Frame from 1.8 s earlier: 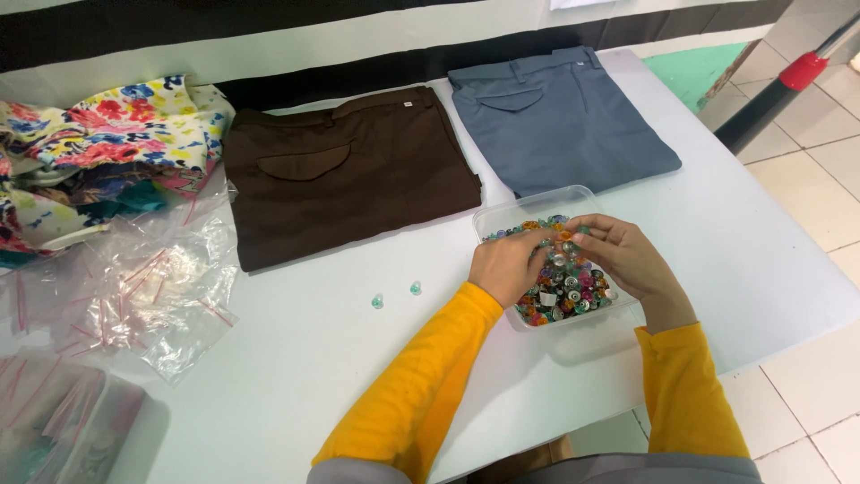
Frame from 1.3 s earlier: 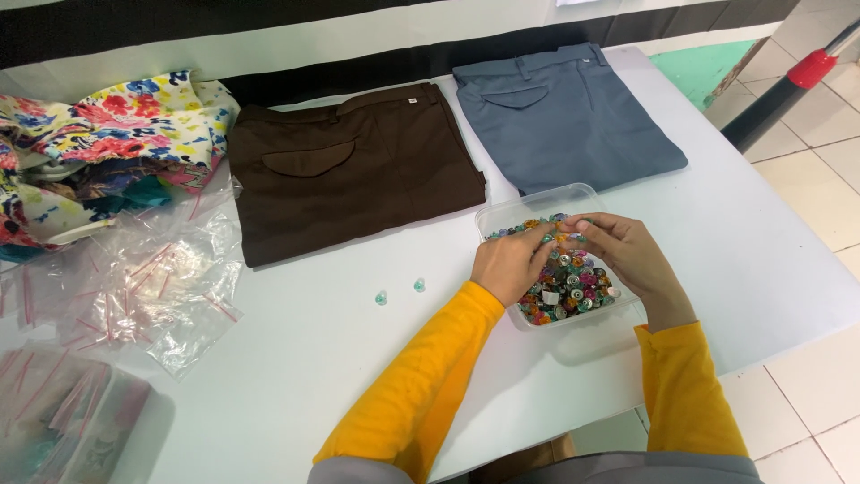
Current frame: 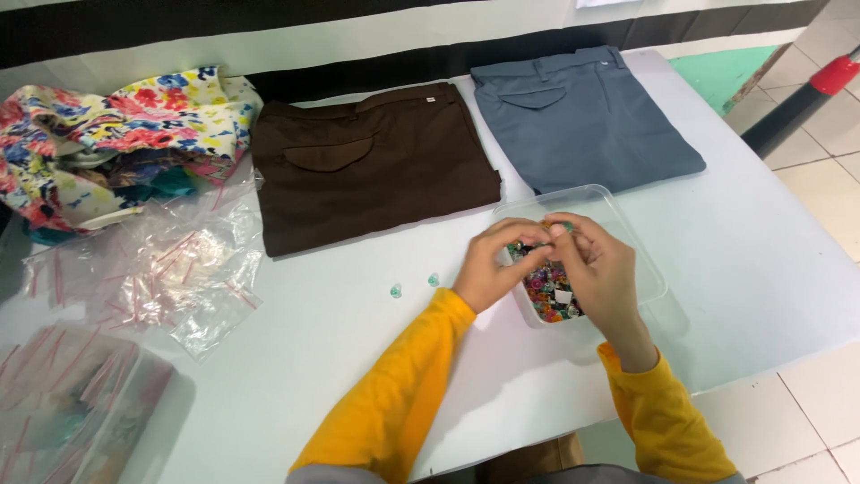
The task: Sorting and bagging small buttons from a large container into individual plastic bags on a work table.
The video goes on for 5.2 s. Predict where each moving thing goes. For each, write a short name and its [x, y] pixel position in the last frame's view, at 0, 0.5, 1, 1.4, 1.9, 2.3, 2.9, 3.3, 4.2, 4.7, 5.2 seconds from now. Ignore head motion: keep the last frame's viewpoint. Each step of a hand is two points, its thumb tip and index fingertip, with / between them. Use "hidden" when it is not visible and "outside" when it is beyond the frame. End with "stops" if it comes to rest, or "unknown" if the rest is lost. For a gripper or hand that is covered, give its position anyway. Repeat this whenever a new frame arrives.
translucent teal button: [433, 280] hidden hidden hidden [413, 291] [419, 287] [429, 280] [429, 280] [439, 272] stops
translucent teal button: [567, 227] [393, 289] [364, 296] stops
left hand: [551, 251]/[551, 235] [334, 309]/[328, 290] [338, 308]/[338, 300] [336, 306]/[337, 290] [365, 308]/[363, 295] [371, 293]/[371, 286] [367, 307]/[356, 284] [339, 306]/[337, 293] [533, 277]/[550, 239] [538, 268]/[535, 234] [545, 223]/[551, 210]
right hand: [559, 231]/[546, 220] [396, 297]/[386, 280] [364, 301]/[361, 293] [365, 301]/[365, 294] [398, 300]/[397, 278] [404, 288]/[395, 276] [422, 296]/[419, 268] [427, 285]/[429, 277] [564, 291]/[551, 243] [545, 286]/[543, 225] [575, 234]/[559, 219]

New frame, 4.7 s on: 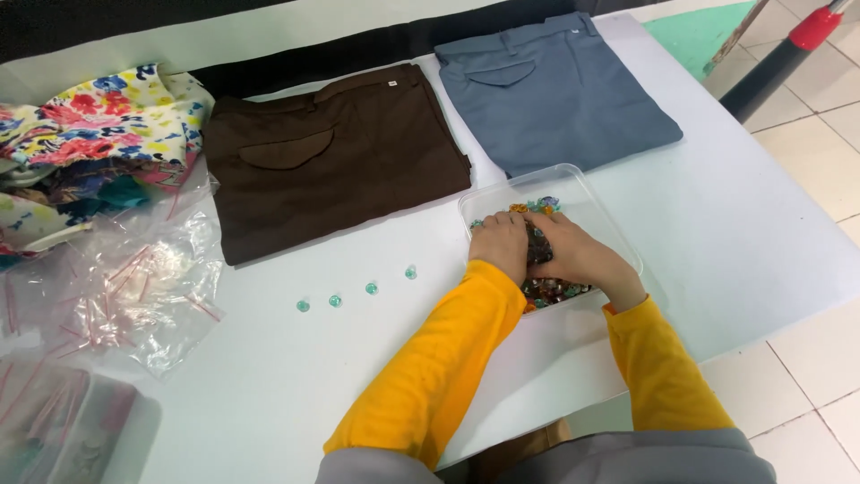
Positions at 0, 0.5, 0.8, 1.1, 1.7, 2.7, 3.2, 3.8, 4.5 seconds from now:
translucent teal button: hidden hidden hidden hidden hidden hidden [487, 207] [436, 256] [386, 304]
left hand: [515, 256]/[510, 221] [516, 210]/[522, 196] [510, 205]/[521, 194] [510, 207]/[523, 195] [523, 218]/[527, 196] [551, 244]/[552, 223] [488, 212]/[493, 206] [392, 307]/[400, 291] [386, 315]/[391, 300]
right hand: [521, 277]/[516, 212] [548, 220]/[532, 204] [561, 228]/[536, 205] [564, 223]/[534, 198] [577, 217]/[546, 189] [552, 237]/[518, 222] [550, 223]/[532, 198] [445, 299]/[414, 289] [421, 296]/[420, 283]

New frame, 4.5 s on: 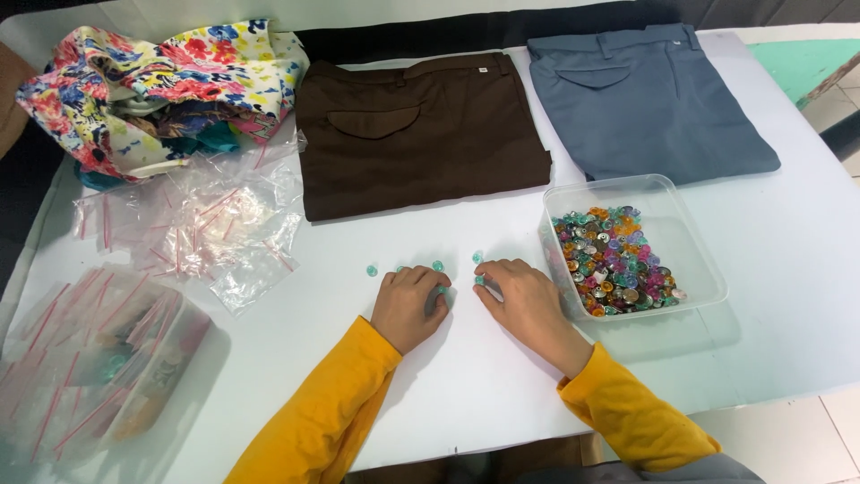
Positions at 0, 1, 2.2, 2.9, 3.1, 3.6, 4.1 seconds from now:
left hand: [440, 299]/[447, 285] [582, 288]/[595, 224] [581, 240]/[582, 224] [593, 239]/[606, 220] [607, 229]/[608, 212] [617, 225]/[611, 209] [613, 236]/[626, 218]
right hand: [479, 287]/[479, 274] [572, 304]/[583, 231] [619, 246]/[614, 231] [644, 246]/[636, 225] [650, 245]/[636, 218] [661, 258]/[640, 212] [644, 253]/[639, 215]

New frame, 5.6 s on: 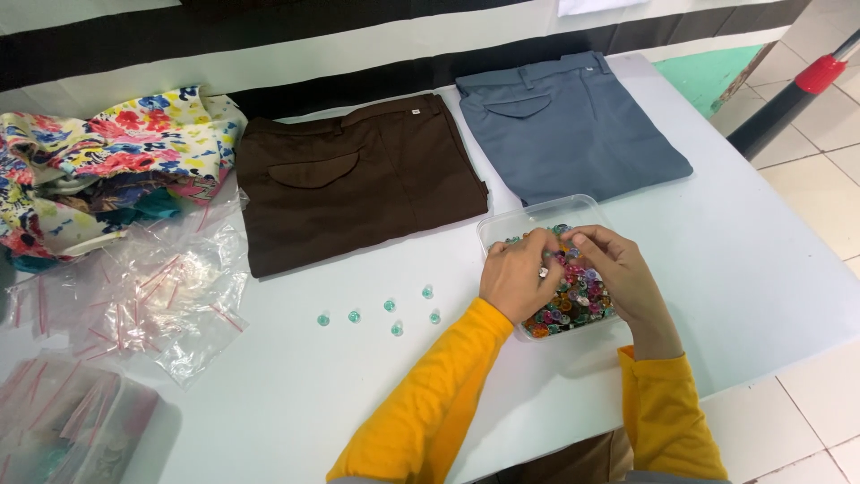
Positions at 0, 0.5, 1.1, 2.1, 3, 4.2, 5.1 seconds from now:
translucent teal button: hidden hidden [355, 332] [345, 347] [334, 347] stops
translucent teal button: hidden hidden [417, 315] [377, 344] [369, 340] stops
left hand: [554, 259]/[553, 251] [560, 263]/[551, 245] [353, 337]/[345, 323] [333, 359]/[334, 340] [557, 300]/[567, 250] [542, 254]/[546, 238] [547, 231]/[561, 237]
right hand: [576, 233]/[562, 234] [576, 232]/[566, 228] [408, 323]/[398, 311] [362, 350]/[356, 341] [553, 306]/[533, 239] [573, 261]/[562, 245] [597, 257]/[584, 226]

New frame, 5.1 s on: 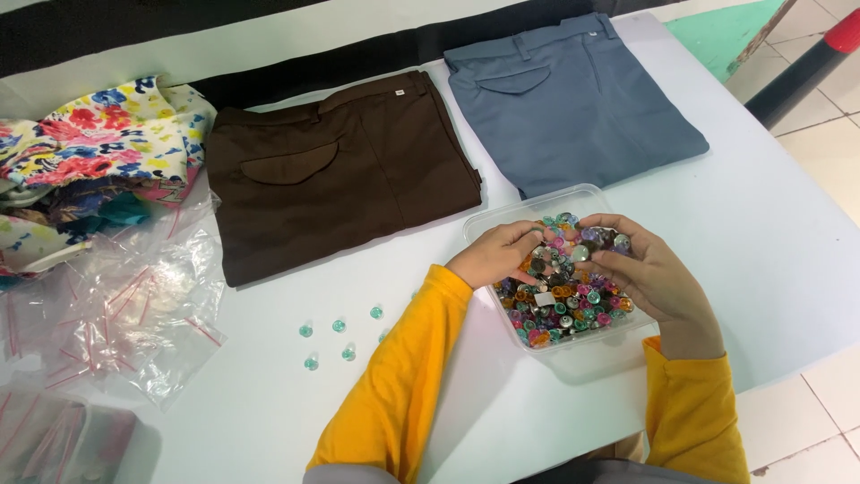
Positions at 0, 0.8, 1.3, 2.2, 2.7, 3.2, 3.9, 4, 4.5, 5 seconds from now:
translucent teal button: hidden hidden hidden hidden hidden hidden hidden hidden [554, 268] [218, 335]
translucent teal button: hidden hidden hidden hidden hidden hidden [581, 240] [582, 241] [590, 244] [413, 312]
left hand: [539, 234]/[556, 238] [544, 227]/[563, 233] [545, 227]/[562, 233] [543, 228]/[562, 231] [548, 236]/[567, 244] [546, 236]/[563, 236] [568, 266]/[567, 246] [563, 262]/[562, 245] [562, 261]/[570, 244] [269, 300]/[290, 301]
right hand: [597, 262]/[581, 225] [604, 244]/[578, 219] [551, 271]/[560, 238] [553, 260]/[546, 244] [554, 265]/[552, 259] [549, 267]/[543, 256] [580, 247]/[585, 234] [578, 248]/[586, 234] [581, 239]/[586, 220] [457, 282]/[445, 261]

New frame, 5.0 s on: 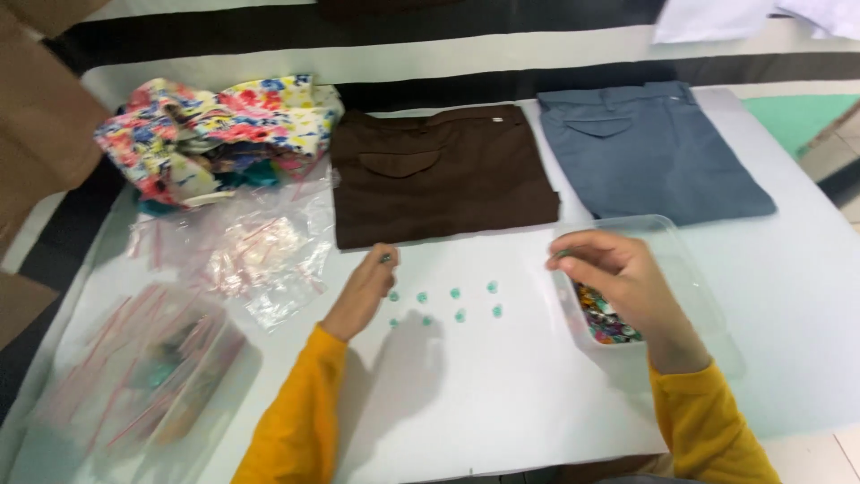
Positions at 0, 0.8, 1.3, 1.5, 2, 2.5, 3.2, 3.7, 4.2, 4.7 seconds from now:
translucent teal button: [386, 259] [339, 336] [351, 326] [351, 326] [351, 326] [351, 326] [351, 326] [351, 326] [351, 326] hidden
translucent teal button: [558, 255] [346, 303] stops
small clear zip bag: [285, 301] [285, 301] [285, 301] [287, 294] [317, 331] [350, 320] [368, 274] [379, 289] [372, 287] [333, 266]
left hand: [385, 260]/[399, 265] [362, 343]/[364, 332] [347, 336]/[354, 319] [304, 336]/[302, 316] [317, 359]/[314, 354] [341, 361]/[337, 356] [351, 292]/[336, 270] [390, 309]/[376, 277] [382, 304]/[365, 272] [347, 270]/[312, 246]
right hand: [561, 263]/[551, 247] [368, 311]/[350, 289] [363, 309]/[344, 287] [347, 343]/[329, 320] [324, 359]/[306, 334] [346, 326]/[350, 316] [393, 284]/[395, 280] [384, 294]/[381, 289] [383, 307]/[381, 291] [359, 318]/[354, 284]

